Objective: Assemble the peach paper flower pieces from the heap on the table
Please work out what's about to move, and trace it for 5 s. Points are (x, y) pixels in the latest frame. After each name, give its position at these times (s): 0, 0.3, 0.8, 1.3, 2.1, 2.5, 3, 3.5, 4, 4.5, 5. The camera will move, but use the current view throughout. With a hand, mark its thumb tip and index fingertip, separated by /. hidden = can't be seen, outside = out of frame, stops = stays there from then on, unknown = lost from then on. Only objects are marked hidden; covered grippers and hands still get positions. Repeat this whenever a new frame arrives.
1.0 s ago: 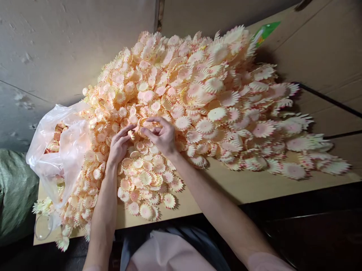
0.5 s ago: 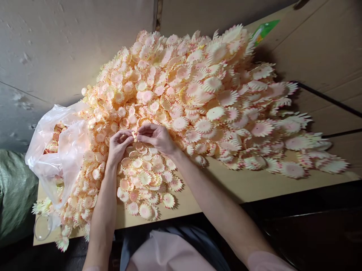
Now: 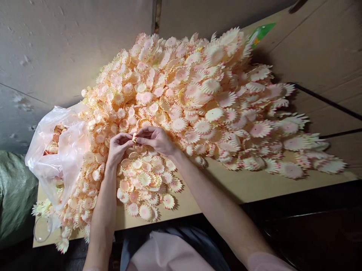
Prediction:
left hand: (134, 142)/(132, 139) (133, 141)/(132, 139) (128, 134)/(129, 138) (133, 140)/(131, 141) (129, 136)/(128, 140) (135, 140)/(132, 141) (133, 136)/(132, 140) (127, 133)/(127, 138) (135, 139)/(133, 135) (129, 135)/(127, 139) (127, 134)/(124, 139)
right hand: (137, 142)/(137, 136) (138, 142)/(140, 136) (141, 140)/(147, 135) (135, 145)/(134, 141) (137, 140)/(141, 141) (137, 141)/(136, 143) (138, 140)/(143, 147) (136, 142)/(142, 148) (137, 138)/(139, 145) (137, 144)/(141, 149) (136, 145)/(141, 150)

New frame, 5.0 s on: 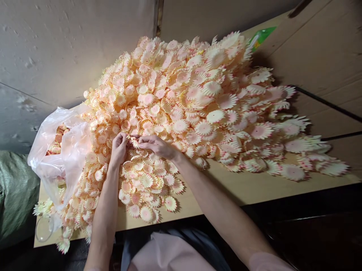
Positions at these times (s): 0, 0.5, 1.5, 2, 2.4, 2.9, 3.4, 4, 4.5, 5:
left hand: (129, 135)/(126, 140) (133, 136)/(130, 139) (135, 138)/(134, 137) (133, 137)/(133, 140) (135, 138)/(133, 137) (133, 136)/(129, 147) (136, 139)/(130, 144) (132, 137)/(130, 144) (129, 134)/(130, 138) (135, 137)/(126, 139)
right hand: (138, 146)/(143, 151) (136, 143)/(140, 147) (138, 139)/(140, 131) (138, 139)/(137, 136) (138, 140)/(137, 137) (136, 142)/(135, 139) (138, 140)/(138, 137) (144, 133)/(146, 134) stops

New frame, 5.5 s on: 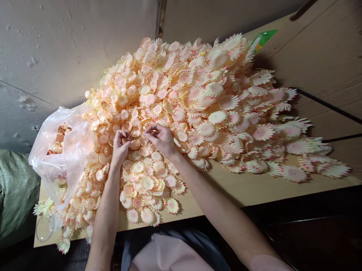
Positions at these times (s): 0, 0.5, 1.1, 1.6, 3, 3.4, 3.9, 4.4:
small stack of peach paper flower pieces: (130, 139) (133, 136) (137, 136) (137, 136) stops
left hand: (131, 143)/(125, 138) (137, 140)/(128, 134) (139, 140)/(134, 140) (136, 136)/(135, 139) (138, 137)/(137, 139) (138, 136)/(137, 139) (137, 137)/(136, 139) (136, 138)/(134, 137)
right hand: (143, 133)/(148, 134) (143, 134)/(147, 135) (140, 138)/(142, 137) (140, 138)/(141, 140) stops

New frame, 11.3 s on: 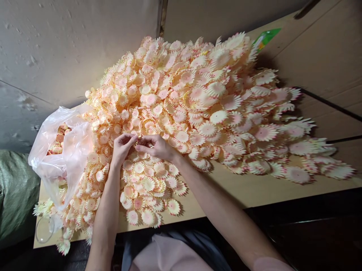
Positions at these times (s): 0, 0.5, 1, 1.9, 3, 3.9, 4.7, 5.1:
small stack of peach paper flower pieces: (137, 141) (137, 141) (137, 141) (137, 141) (134, 145) (125, 144) (125, 142) (130, 143)
left hand: (137, 138)/(136, 139) (137, 138)/(136, 139) (137, 138)/(136, 139) (136, 138)/(136, 138) (134, 149)/(130, 148) (125, 146)/(124, 143) (121, 145)/(123, 141) (129, 146)/(128, 139)
right hand: (137, 149)/(138, 149) (137, 150)/(138, 150) (137, 149)/(138, 149) (139, 145)/(136, 146) (138, 147)/(135, 146) (152, 127)/(151, 124) (149, 128)/(147, 127) (146, 135)/(146, 133)

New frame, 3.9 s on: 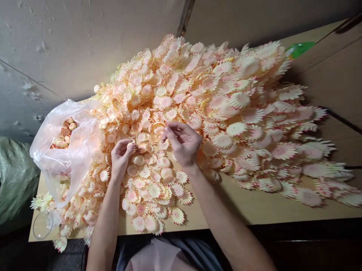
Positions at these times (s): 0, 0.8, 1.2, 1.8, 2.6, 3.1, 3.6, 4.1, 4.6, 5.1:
small stack of peach paper flower pieces: (134, 144) (134, 142) (139, 144) (144, 153) (142, 149) (140, 144) stops
left hand: (134, 146)/(132, 142) (130, 145)/(132, 140) (138, 147)/(136, 139) (145, 157)/(143, 146) (144, 156)/(141, 146) (142, 150)/(140, 141) (145, 153)/(143, 140) (144, 150)/(143, 141) (143, 151)/(143, 142) (141, 149)/(141, 152)
right hand: (167, 130)/(165, 126) (161, 130)/(159, 129) (157, 137)/(158, 135) (147, 153)/(144, 149) (146, 150)/(144, 148) (145, 144)/(142, 147) (146, 145)/(144, 148) (146, 149)/(143, 147) stops

